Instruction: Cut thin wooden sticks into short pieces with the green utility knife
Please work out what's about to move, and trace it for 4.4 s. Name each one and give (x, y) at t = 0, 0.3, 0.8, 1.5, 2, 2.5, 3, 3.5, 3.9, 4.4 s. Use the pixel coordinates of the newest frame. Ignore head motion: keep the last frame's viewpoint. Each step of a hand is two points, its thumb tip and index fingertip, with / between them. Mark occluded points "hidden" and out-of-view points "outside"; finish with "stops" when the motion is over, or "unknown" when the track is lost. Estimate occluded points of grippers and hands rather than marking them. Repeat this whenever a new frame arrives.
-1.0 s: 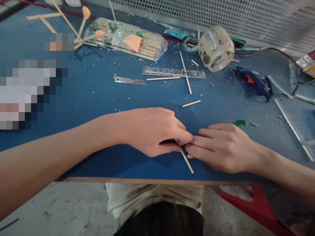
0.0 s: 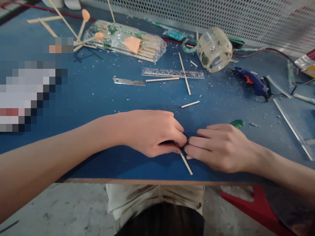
green utility knife: (235, 125) (236, 124) (237, 128) (236, 127) (236, 124) (236, 124) (243, 128) (240, 128) (237, 125) (238, 123)

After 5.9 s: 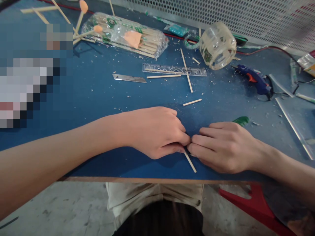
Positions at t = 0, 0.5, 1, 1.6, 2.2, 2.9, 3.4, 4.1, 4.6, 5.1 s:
green utility knife: (239, 122) (237, 122) (262, 89) (221, 109) (203, 104) (207, 107) (208, 107) (214, 108) (209, 109) (206, 109)
thin wooden stick: (187, 157) (187, 156) (188, 150) (198, 108) (197, 115) (204, 122) (207, 122) (197, 108) (189, 114) (181, 120)
short wooden stick piece: hidden hidden hidden hidden hidden hidden hidden (217, 119) (210, 117) (204, 122)
left hand: (183, 149)/(173, 152) (182, 148)/(175, 151) (182, 141)/(169, 142) (191, 107)/(183, 110) (194, 116)/(189, 122) (191, 123)/(190, 129) (193, 125)/(192, 132) (199, 118)/(199, 117) (212, 123)/(212, 114) (201, 126)/(203, 127)
right hand: (195, 150)/(197, 153) (195, 153)/(192, 152) (267, 87)/(242, 74) (216, 117)/(209, 105) (201, 120)/(196, 119) (208, 129)/(202, 127) (212, 131)/(205, 131) (217, 127)/(214, 127) (212, 118)/(209, 130) (196, 116)/(193, 99)

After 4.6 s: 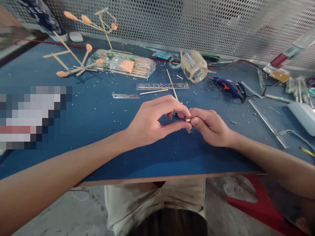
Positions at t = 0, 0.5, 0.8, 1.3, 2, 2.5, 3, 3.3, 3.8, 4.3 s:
green utility knife: (190, 114) (190, 115) (188, 107) (201, 107) (205, 101) (193, 89) (188, 86) (200, 82) (203, 75) (212, 82)
thin wooden stick: (172, 120) (166, 125) (163, 128) stops
short wooden stick piece: (188, 120) (185, 125) (181, 123) (176, 118) (176, 117) (173, 109) stops
left hand: (189, 124)/(189, 118) (183, 128)/(184, 128) (182, 126)/(181, 125) (180, 123)/(177, 121) (179, 122)/(175, 120) (177, 113)/(172, 113) stops
right hand: (189, 121)/(191, 131) (183, 121)/(179, 108) (187, 111)/(183, 105) (189, 116)/(190, 99) (197, 105)/(193, 96) (193, 104)/(189, 87) (198, 98)/(189, 88) (208, 83)/(196, 92) (203, 90)/(199, 88) (217, 81)/(204, 87)

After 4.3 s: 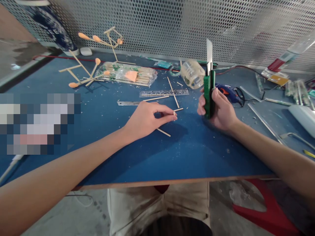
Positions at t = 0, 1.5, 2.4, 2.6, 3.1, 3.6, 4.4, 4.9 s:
green utility knife: (210, 88) (192, 123) (192, 124) (191, 122) (190, 125) stops
short wooden stick piece: (174, 113) (180, 132) (181, 133) (181, 133) (180, 133) (181, 133) hidden hidden
left hand: (177, 118)/(176, 118) (183, 136)/(178, 139) (181, 134)/(181, 137) (183, 135)/(178, 138) stops
right hand: (214, 88)/(203, 93) (180, 137)/(180, 124) (181, 136)/(184, 125) (181, 139)/(183, 123) (180, 139)/(179, 123) (179, 137)/(180, 123) (178, 141)/(183, 124) (178, 136)/(183, 124)

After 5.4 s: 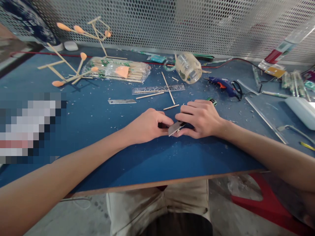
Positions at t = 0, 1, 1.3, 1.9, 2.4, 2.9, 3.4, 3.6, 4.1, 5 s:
green utility knife: (188, 123) (198, 108) (196, 103) (209, 81) (197, 102) (207, 136) stops
thin wooden stick: hidden (154, 127) (154, 127) (154, 127) (157, 130) (160, 125) (154, 92) (152, 88) (149, 85) (158, 95)
short wooden stick piece: hidden (176, 122) (154, 89) (154, 102) hidden hidden hidden (148, 107) stops
clear plastic ruler: (158, 89) (158, 89) (158, 89) (158, 89) (158, 89) (158, 89) (158, 89) (158, 89) (165, 90) (171, 102)
left hand: (182, 132)/(172, 137) (179, 128)/(178, 128) (159, 92)/(156, 90) (154, 106)/(156, 104) (156, 129)/(152, 130) (154, 125)/(152, 127) (150, 97)/(150, 99) (146, 90)/(147, 91) (145, 86)/(149, 90) (155, 96)/(156, 97)
right hand: (174, 137)/(178, 121) (193, 116)/(188, 111) (186, 107)/(188, 104) (199, 84)/(203, 77) (187, 109)/(186, 104) (203, 94)/(204, 93) (195, 95)/(191, 86) (179, 100)/(175, 87) (178, 100)/(179, 90) (191, 103)/(187, 104)

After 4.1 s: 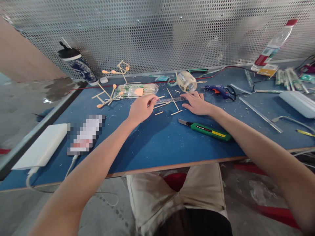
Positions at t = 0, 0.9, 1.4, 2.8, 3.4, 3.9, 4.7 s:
thin wooden stick: (158, 98) (165, 104) (167, 104) (181, 91) (176, 104) (175, 114) (174, 114)
short wooden stick piece: (159, 113) (159, 113) (159, 113) (163, 120) (173, 113) hidden hidden
clear plastic ruler: (170, 100) (176, 107) (167, 111) (188, 95) (181, 106) (179, 114) (178, 116)
left hand: (156, 99)/(158, 102) (164, 105)/(164, 106) (166, 106)/(167, 108) (160, 123)/(157, 125) (171, 110)/(168, 101) (173, 118)/(169, 119) (172, 118)/(169, 115)
right hand: (182, 106)/(181, 98) (191, 107)/(189, 108) (180, 111)/(173, 102) (189, 95)/(189, 95) (186, 105)/(187, 106) (183, 111)/(186, 113) (183, 112)/(185, 113)

